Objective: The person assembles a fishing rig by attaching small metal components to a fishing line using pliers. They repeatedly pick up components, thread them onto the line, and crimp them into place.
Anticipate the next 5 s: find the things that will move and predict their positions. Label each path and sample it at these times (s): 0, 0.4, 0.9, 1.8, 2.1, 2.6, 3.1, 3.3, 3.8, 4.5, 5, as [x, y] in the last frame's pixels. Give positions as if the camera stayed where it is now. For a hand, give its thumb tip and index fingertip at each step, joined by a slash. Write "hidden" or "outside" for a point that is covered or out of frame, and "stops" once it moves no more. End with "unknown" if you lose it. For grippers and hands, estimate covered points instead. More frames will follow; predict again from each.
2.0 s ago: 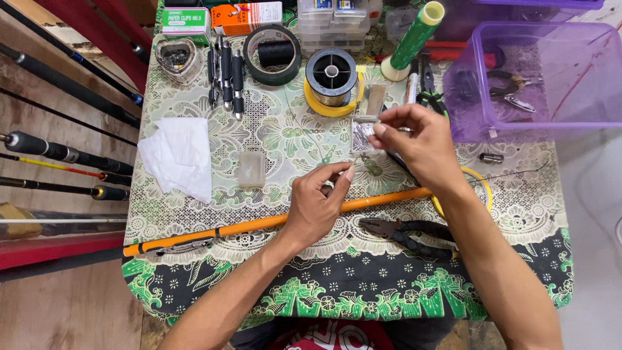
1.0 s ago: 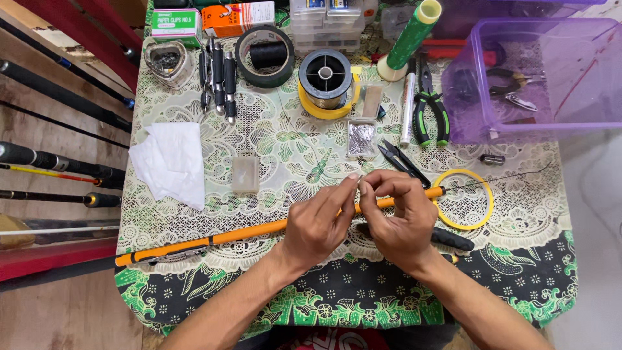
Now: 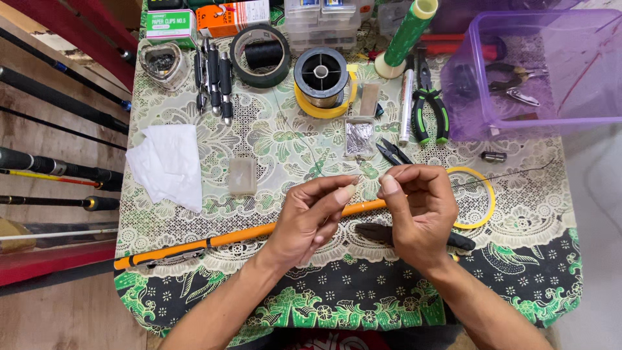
black-handled combination pliers: [400, 235] [400, 235] [400, 235] [400, 235] [400, 235] [400, 235] [400, 235] [400, 235] [399, 243] [428, 250] [412, 232]
thin wire leader: [363, 178] [363, 181] [363, 193] [363, 195] [362, 195] [362, 197] [353, 182] [346, 180] [349, 182] [352, 208] [358, 214]
tiny metal crimp sleeve: hidden hidden hidden hidden hidden hidden [349, 182] [345, 180] [348, 182] [353, 200] [357, 214]
left hand: [344, 196]/[353, 179] [345, 197]/[354, 183] [357, 207]/[370, 196] [353, 204]/[363, 192] [353, 202]/[364, 191] [355, 206]/[363, 193] [342, 197]/[349, 180] [339, 198]/[345, 183] [343, 204]/[344, 185] [347, 223]/[347, 212] [352, 228]/[351, 215]
right hand: [387, 178]/[400, 180] [386, 183]/[382, 174] [367, 204]/[362, 183] [368, 195]/[360, 192] [371, 191]/[361, 192] [369, 192]/[360, 198] [377, 186]/[367, 185] [377, 211]/[370, 207] [395, 268]/[404, 229] [417, 291]/[447, 242] [402, 260]/[444, 267]

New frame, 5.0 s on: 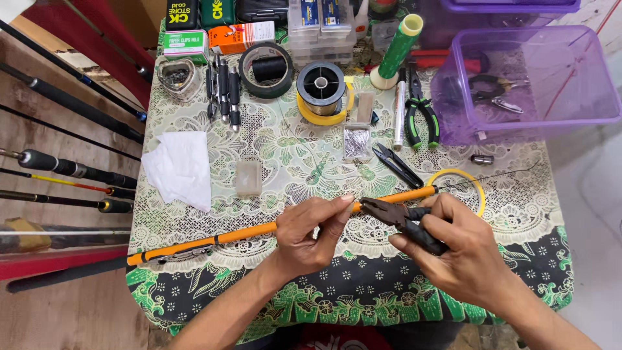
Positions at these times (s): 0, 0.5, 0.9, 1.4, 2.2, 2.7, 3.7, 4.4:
black-handled combination pliers: [404, 219] [399, 217] [400, 219] [410, 221] [402, 236] [402, 240] [402, 233] [402, 230]
thin wire leader: [355, 199] [353, 197] [353, 198] [362, 202] [350, 209] stops
left hand: [350, 213]/[349, 200] [349, 211]/[350, 198] [349, 211]/[351, 200] [351, 212]/[354, 201] [345, 212]/[348, 213] stops
right hand: [396, 244]/[434, 249] [391, 240]/[420, 243] [391, 243]/[417, 244] [430, 222]/[454, 245] [391, 259]/[416, 264] [389, 260]/[410, 265] [392, 248]/[433, 254] [392, 243]/[437, 255]

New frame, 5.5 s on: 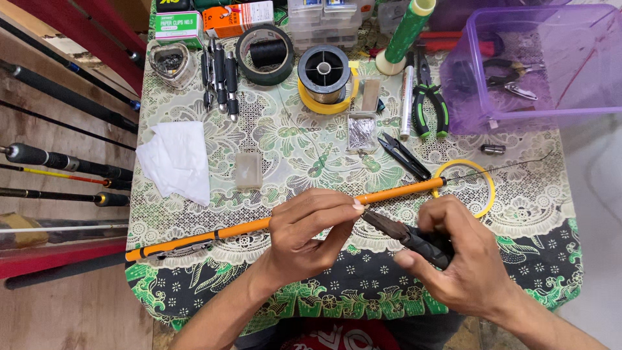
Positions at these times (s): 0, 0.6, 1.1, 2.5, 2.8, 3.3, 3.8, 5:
black-handled combination pliers: [408, 235] [414, 236] [433, 234] [381, 257] [384, 274] [387, 274] [384, 241] [383, 184]
small translucent plastic case: [248, 170] [248, 170] [248, 170] [317, 257] [318, 282] [324, 284] [353, 228] [250, 161]
thin wire leader: [363, 208] hidden hidden hidden hidden hidden hidden [343, 152]
left hand: [355, 212]/[360, 212] [359, 209]/[361, 203] [362, 231]/[391, 211] [322, 229]/[351, 218] [325, 241]/[344, 256] [338, 249]/[352, 264] [362, 207]/[359, 207] [350, 168]/[338, 140]
right hand: [400, 253]/[425, 235] [426, 250]/[409, 237] [442, 245]/[424, 236] [378, 263]/[398, 275] [380, 285]/[390, 282] [386, 286]/[387, 278] [373, 247]/[392, 256] [368, 198]/[403, 213]

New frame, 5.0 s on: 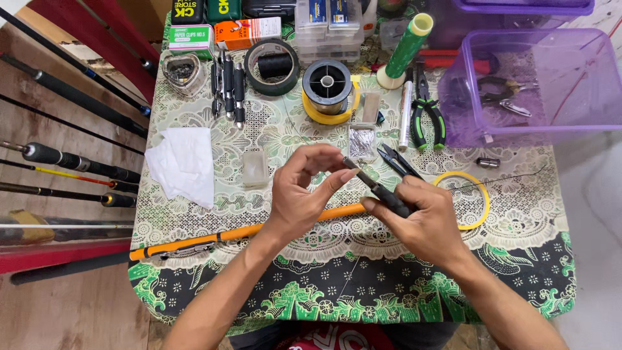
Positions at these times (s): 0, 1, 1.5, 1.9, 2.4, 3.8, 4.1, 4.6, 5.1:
black-handled combination pliers: [381, 192] [376, 206] [379, 216] [383, 210] [397, 188] [403, 176] [420, 174] [422, 245] [409, 243]
thin wire leader: [344, 160] [341, 187] [341, 209] [343, 179] [321, 154] hidden hidden hidden hidden
thin wire leader: [348, 279] [348, 279] [348, 279] [348, 279] [348, 279] hidden hidden hidden [343, 235]
left hand: [350, 175]/[339, 149] [334, 188]/[337, 181] [335, 208]/[335, 198] [333, 188]/[336, 181] [318, 156]/[321, 155] [376, 248]/[367, 230] [335, 268]/[365, 239] [330, 270]/[358, 245] [313, 266]/[344, 236]
right hand: [366, 204]/[400, 220] [361, 220]/[387, 228] [364, 225]/[396, 230] [370, 220]/[395, 224] [389, 197]/[413, 212] [391, 190]/[413, 197] [409, 195]/[426, 190] [427, 271]/[437, 253] [418, 268]/[421, 251]

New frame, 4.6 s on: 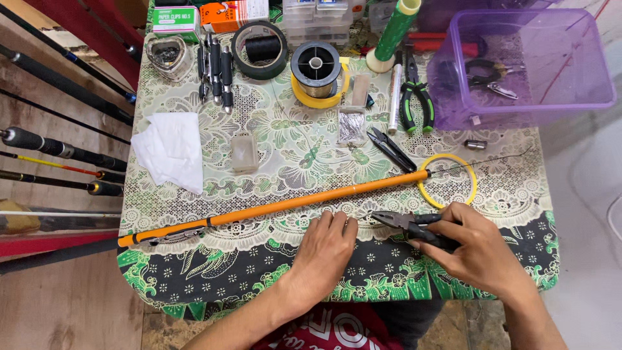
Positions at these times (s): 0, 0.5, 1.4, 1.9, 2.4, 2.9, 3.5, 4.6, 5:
black-handled combination pliers: [411, 224] [399, 222] stops
thin wire leader: hidden [333, 220] [318, 131] [296, 120] [308, 131] [328, 142] [322, 128] [355, 154] [356, 154]
tiny metal crimp sleeve: hidden hidden hidden hidden [355, 116] [369, 116] [368, 142] [358, 161] [359, 159]
left hand: [321, 250]/[349, 225] [304, 246]/[334, 215] [316, 138]/[323, 133] [297, 133]/[304, 127] [307, 142]/[314, 136] [326, 153]/[331, 151] [317, 151]/[323, 135] [345, 172]/[358, 155] [346, 173]/[356, 158]
right hand: [415, 248]/[426, 231] [407, 245]/[410, 229] [352, 130]/[352, 127] [351, 126]/[352, 130] [360, 123]/[358, 123] [366, 120]/[369, 124] [369, 148]/[368, 143] [360, 166]/[373, 162] [363, 162]/[373, 158]

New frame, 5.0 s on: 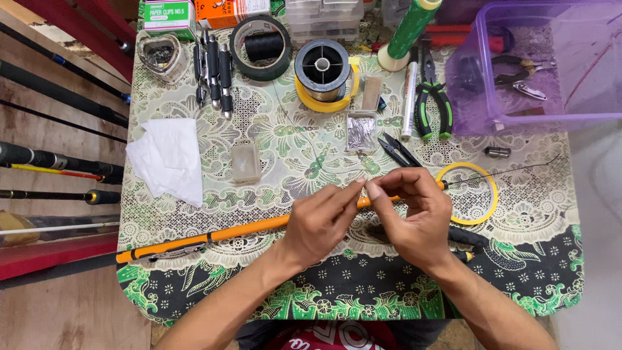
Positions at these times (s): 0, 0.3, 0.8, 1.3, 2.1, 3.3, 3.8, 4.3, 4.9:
thin wire leader: [365, 182] [366, 179] [368, 184] [369, 195] [369, 196] [368, 200] [361, 201] [358, 206] [374, 233]
tiny metal crimp sleeve: [368, 182] hidden hidden hidden hidden hidden [360, 201] [358, 206] [374, 233]
left hand: [354, 196]/[365, 181] [348, 196]/[357, 179] [349, 199]/[360, 183] [362, 208]/[378, 199] [356, 205]/[373, 193] [360, 211]/[368, 200] [354, 211]/[359, 200] [354, 217]/[355, 203] [364, 248]/[371, 238]
right hand: [373, 186]/[385, 182] [389, 181]/[393, 180] [386, 185]/[382, 177] [372, 204]/[369, 186] [372, 201]/[365, 197] [371, 202]/[367, 206] [400, 188]/[391, 185] [402, 213]/[394, 207] [412, 267]/[418, 227]

